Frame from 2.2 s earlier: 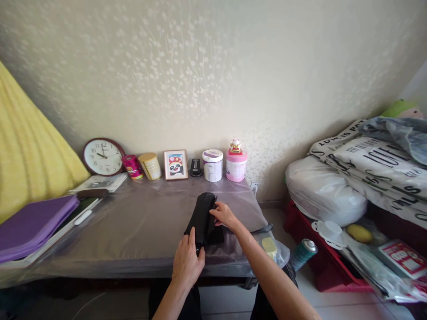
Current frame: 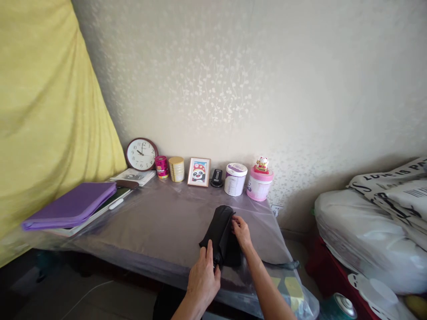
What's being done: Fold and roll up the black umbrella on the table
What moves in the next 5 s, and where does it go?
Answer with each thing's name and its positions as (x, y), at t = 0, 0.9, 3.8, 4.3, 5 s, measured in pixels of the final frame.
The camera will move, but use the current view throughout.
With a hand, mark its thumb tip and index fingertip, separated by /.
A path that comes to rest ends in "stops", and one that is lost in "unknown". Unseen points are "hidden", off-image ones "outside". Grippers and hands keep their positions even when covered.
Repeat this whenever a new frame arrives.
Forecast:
black folding umbrella: (219, 234) (218, 234) (229, 237) (233, 232) (234, 233)
right hand: (233, 220)/(231, 218) (222, 217)/(231, 213) (236, 221)/(233, 218) (236, 220)/(246, 214) (234, 221)/(239, 215)

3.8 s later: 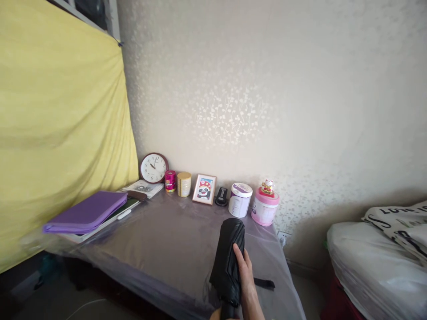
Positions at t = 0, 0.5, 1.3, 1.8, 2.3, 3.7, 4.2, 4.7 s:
right hand: (237, 246)/(234, 243) (238, 245)/(249, 240) (235, 247)/(241, 240) (238, 251)/(238, 248) unknown

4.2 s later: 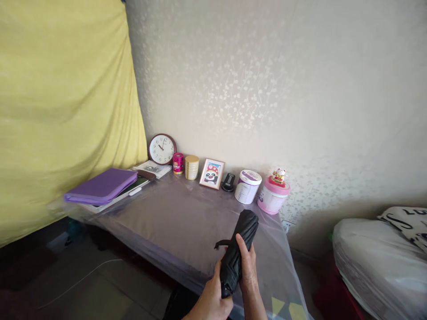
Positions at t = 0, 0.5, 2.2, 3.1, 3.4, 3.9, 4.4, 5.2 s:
black folding umbrella: (237, 250) (237, 250) (226, 248) (225, 247) (227, 246) (226, 247) (225, 249) (219, 247)
left hand: (228, 299)/(225, 258) (238, 300)/(232, 261) (216, 279)/(222, 245) (216, 273)/(220, 245) (216, 273)/(221, 244) (214, 274)/(221, 245) (215, 277)/(219, 245) (197, 281)/(211, 250)

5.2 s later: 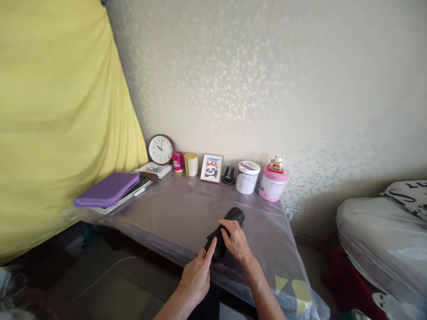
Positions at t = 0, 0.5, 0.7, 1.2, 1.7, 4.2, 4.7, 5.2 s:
black folding umbrella: (222, 235) (222, 235) (222, 235) (224, 235) (215, 231) (237, 226) (239, 224) (234, 220)
left hand: (204, 267)/(214, 238) (206, 268)/(211, 236) (207, 266)/(212, 237) (207, 266)/(212, 237) (202, 245)/(195, 233) (218, 253)/(210, 266) (225, 248)/(220, 258) (229, 247)/(227, 250)
right hand: (225, 229)/(218, 222) (224, 229)/(217, 224) (224, 227)/(218, 227) (261, 236)/(258, 234) (266, 242)/(261, 242) unknown

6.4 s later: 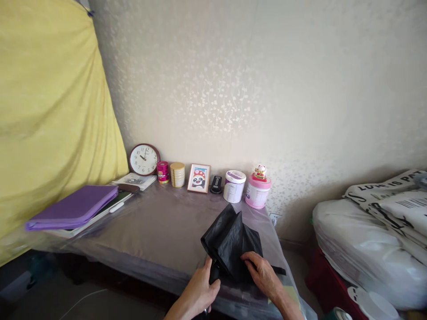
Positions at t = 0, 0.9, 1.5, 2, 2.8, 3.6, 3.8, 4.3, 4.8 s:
black folding umbrella: (229, 244) (237, 250) (236, 251) (233, 247) stops
left hand: (219, 278)/(215, 257) (212, 287)/(216, 257) (211, 289)/(218, 257) (210, 290)/(218, 261) (215, 279)/(227, 255) (215, 290)/(225, 254) (211, 288)/(225, 253) (209, 291)/(224, 253) (212, 293)/(220, 255)
right hand: (248, 260)/(241, 259) (276, 253)/(265, 249) (237, 224)/(232, 223) (220, 225)/(219, 227) (220, 234)/(217, 238) (232, 216)/(232, 218) (252, 217)/(251, 216) (260, 251)/(260, 252) (239, 228)/(237, 227)

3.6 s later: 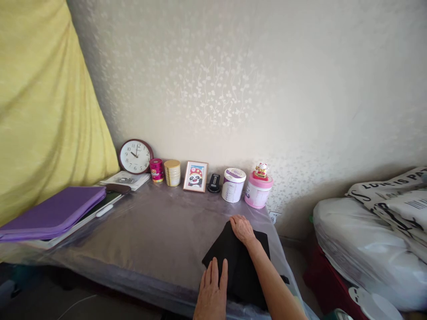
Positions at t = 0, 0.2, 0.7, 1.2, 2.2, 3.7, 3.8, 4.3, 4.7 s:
left hand: (213, 305)/(225, 262) (210, 304)/(224, 262) (207, 307)/(224, 262) (210, 307)/(219, 263) (221, 287)/(224, 270) (213, 295)/(219, 260) stops
right hand: (232, 218)/(231, 221) (253, 221)/(253, 219) (263, 260)/(263, 260) (241, 237)/(238, 235) (219, 233)/(215, 235) (238, 218)/(235, 218) (248, 221)/(245, 218) (264, 252)/(261, 256) (255, 240)/(256, 249)

